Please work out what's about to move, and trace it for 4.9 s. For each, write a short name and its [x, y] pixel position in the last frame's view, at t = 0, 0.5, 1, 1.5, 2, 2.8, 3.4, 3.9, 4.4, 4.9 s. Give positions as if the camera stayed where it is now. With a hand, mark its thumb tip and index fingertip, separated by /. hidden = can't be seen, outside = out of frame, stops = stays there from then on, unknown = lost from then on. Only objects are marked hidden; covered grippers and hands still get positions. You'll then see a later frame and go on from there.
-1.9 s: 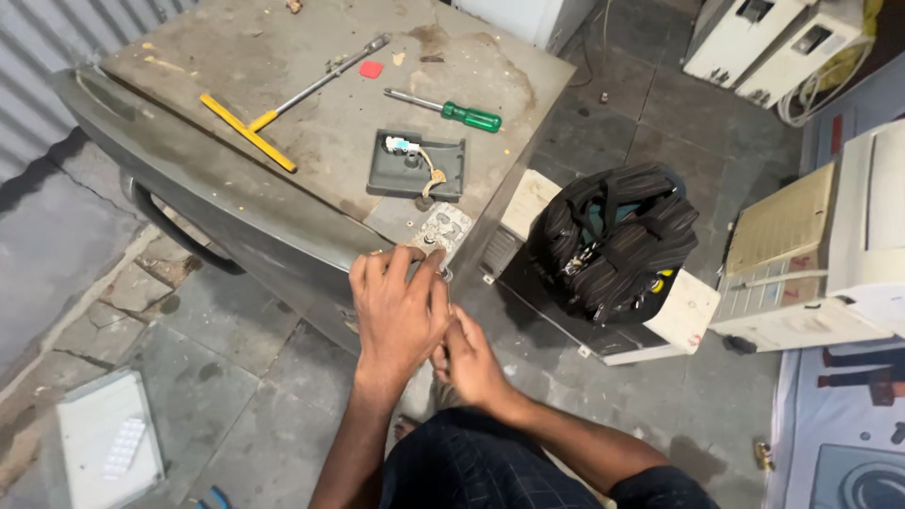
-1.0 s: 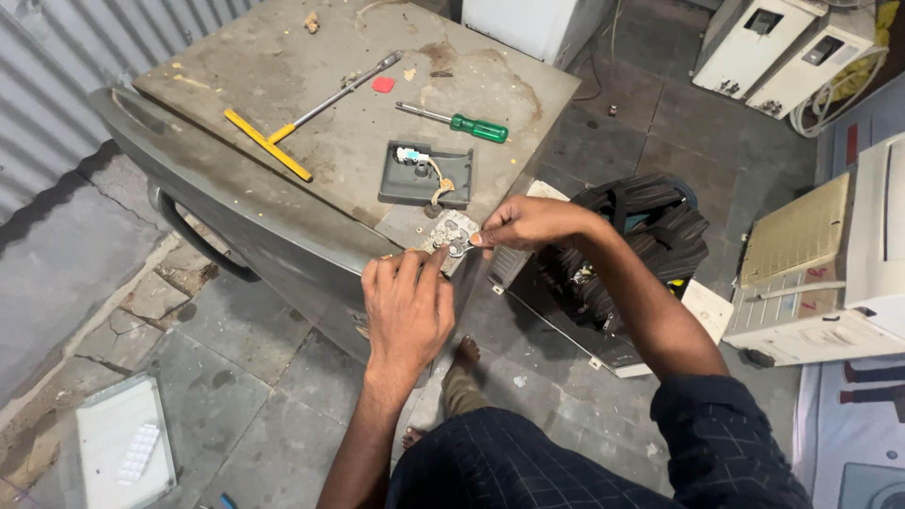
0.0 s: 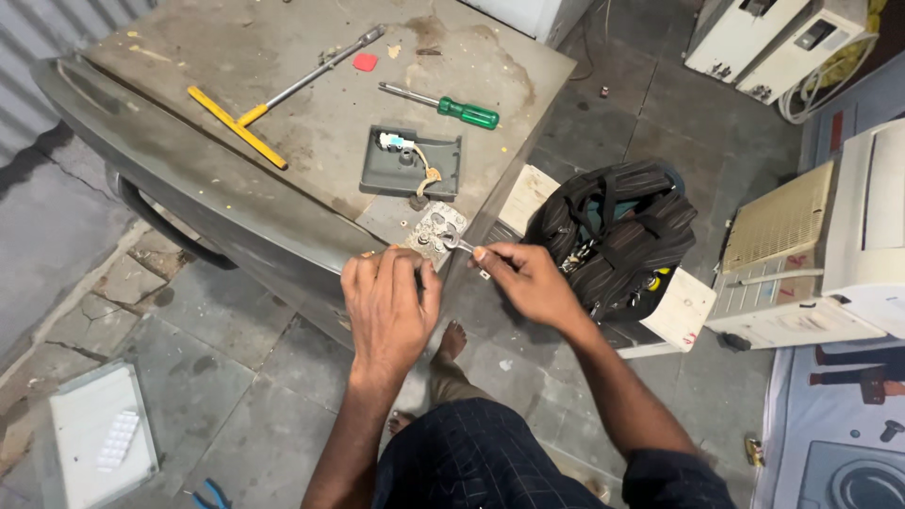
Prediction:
small silver spanner: [470, 247] [486, 234] [532, 258] [511, 208] [494, 228] [515, 209] [497, 212] [512, 258] [508, 226] [486, 216]
left hand: [429, 266]/[417, 262] [476, 268]/[463, 248] [531, 267]/[525, 242] [495, 229]/[492, 203] [469, 270]/[465, 243] [480, 227]/[482, 192] [475, 248]/[474, 220] [498, 292]/[482, 260] [487, 245]/[469, 207] [479, 261]/[464, 229]
right hand: [482, 256]/[476, 261] [500, 235]/[493, 239] [544, 270]/[532, 271] [525, 209]/[517, 223] [502, 220]/[503, 227] [535, 208]/[525, 217] [504, 205]/[513, 221] [526, 257]/[535, 276] [521, 228]/[527, 243] [495, 212]/[507, 219]

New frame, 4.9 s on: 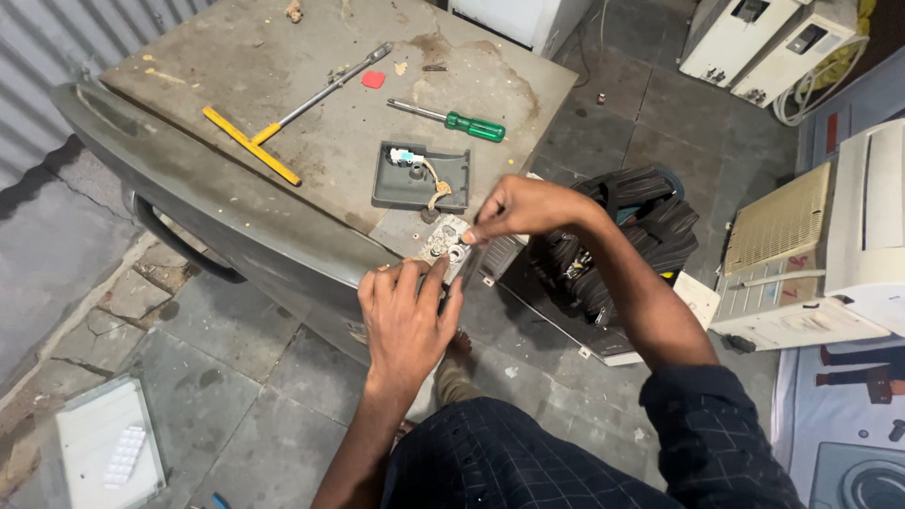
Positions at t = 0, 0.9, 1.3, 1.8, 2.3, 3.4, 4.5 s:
small silver spanner: [464, 243] [484, 302] [483, 295] [460, 249] [447, 265] [455, 285] [444, 288]
left hand: [455, 282]/[443, 257] [482, 360]/[469, 334] [475, 327]/[465, 300] [448, 282]/[439, 257] [442, 310]/[432, 285] [439, 322]/[428, 299] [430, 320]/[419, 294]
right hand: [470, 241]/[482, 245] [487, 303]/[512, 310] [499, 304]/[505, 311] [467, 250]/[480, 254] [454, 262]/[473, 264] [459, 289]/[482, 302] [453, 279]/[479, 306]

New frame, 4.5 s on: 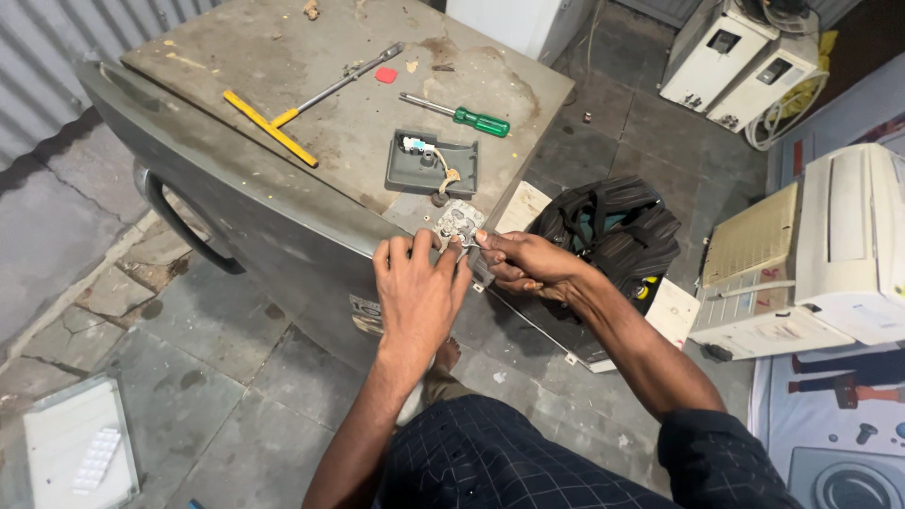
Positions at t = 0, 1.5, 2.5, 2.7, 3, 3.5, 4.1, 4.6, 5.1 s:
small silver spanner: [474, 242] [458, 247] [491, 214] [521, 164] [499, 146] [502, 143] [496, 149] stops
yellow T-handle socket wrench: [307, 105] [307, 105] [307, 105] [307, 105] [315, 99] [337, 108] [344, 99] [325, 97] [402, 98]
left hand: [466, 263]/[455, 240] [448, 247]/[443, 224] [475, 225]/[467, 207] [482, 223]/[468, 194] [381, 142]/[354, 103] [343, 119]/[344, 97] [356, 108]/[349, 78] [334, 81]/[324, 67] [341, 93]/[305, 55]
right hand: [482, 233]/[506, 259] [466, 235]/[479, 273] [508, 200]/[505, 196] [535, 165]/[531, 150] [516, 147]/[519, 130] [540, 137]/[542, 122] [543, 142]/[543, 126] [368, 127]/[345, 81] unknown

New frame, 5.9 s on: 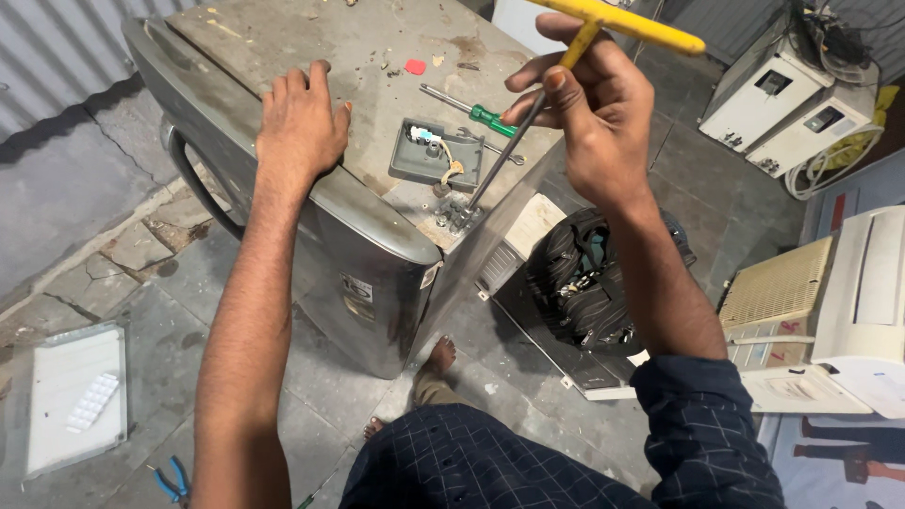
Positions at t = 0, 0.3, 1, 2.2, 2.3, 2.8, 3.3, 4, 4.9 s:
yellow T-handle socket wrench: [540, 103] [515, 93] [505, 112] [481, 170] [476, 166] [454, 135] [511, 97] [521, 146] [536, 90]
left hand: [348, 107]/[323, 63] [346, 111]/[324, 69] [544, 37]/[486, 14] [520, 45]/[461, 55] [518, 35]/[459, 49] [482, 26]/[423, 25] [533, 43]/[473, 7] [548, 53]/[505, 38] [578, 20]/[533, 9]
right hand: [553, 72]/[545, 32] [521, 63]/[507, 20] [514, 110]/[517, 100] [531, 18]/[547, 57] [525, 32]/[553, 72] outside/[569, 71] [702, 39]/[635, 138] [780, 30]/[709, 142] outside/[753, 48]

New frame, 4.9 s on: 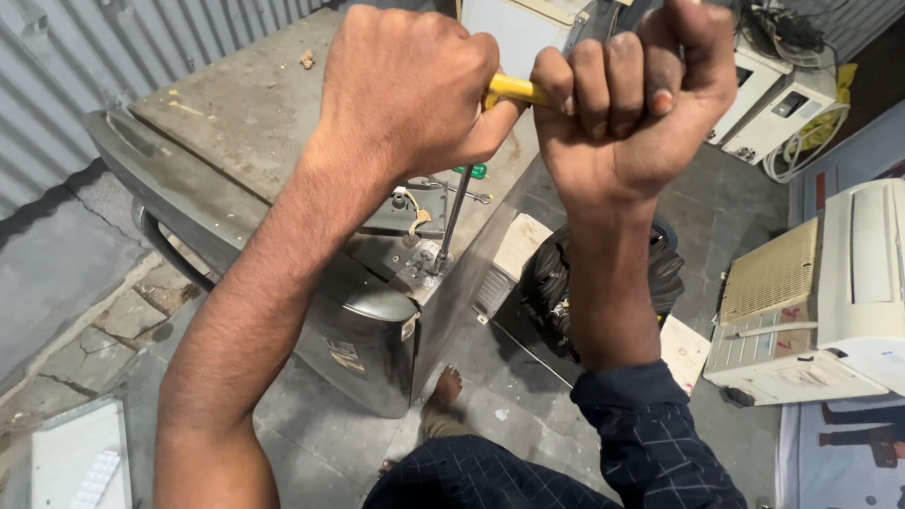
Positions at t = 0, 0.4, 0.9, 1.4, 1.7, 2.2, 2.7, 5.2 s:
yellow T-handle socket wrench: [467, 170] [453, 186] [445, 215] [452, 215] [458, 230] [452, 254] [487, 199] [439, 219]
left hand: [502, 92]/[457, 86] [484, 100]/[434, 104] [482, 112]/[439, 118] [476, 119]/[447, 105] [484, 145]/[453, 130] [488, 151]/[435, 129] [512, 121]/[486, 105] [475, 148]/[438, 114]
right hand: [697, 1]/[672, 109] [654, 10]/[648, 105] outside/[608, 76] [659, 57]/[628, 135] [671, 65]/[647, 159] [723, 179]/[649, 267] [749, 91]/[694, 190] [672, 131]/[617, 199]

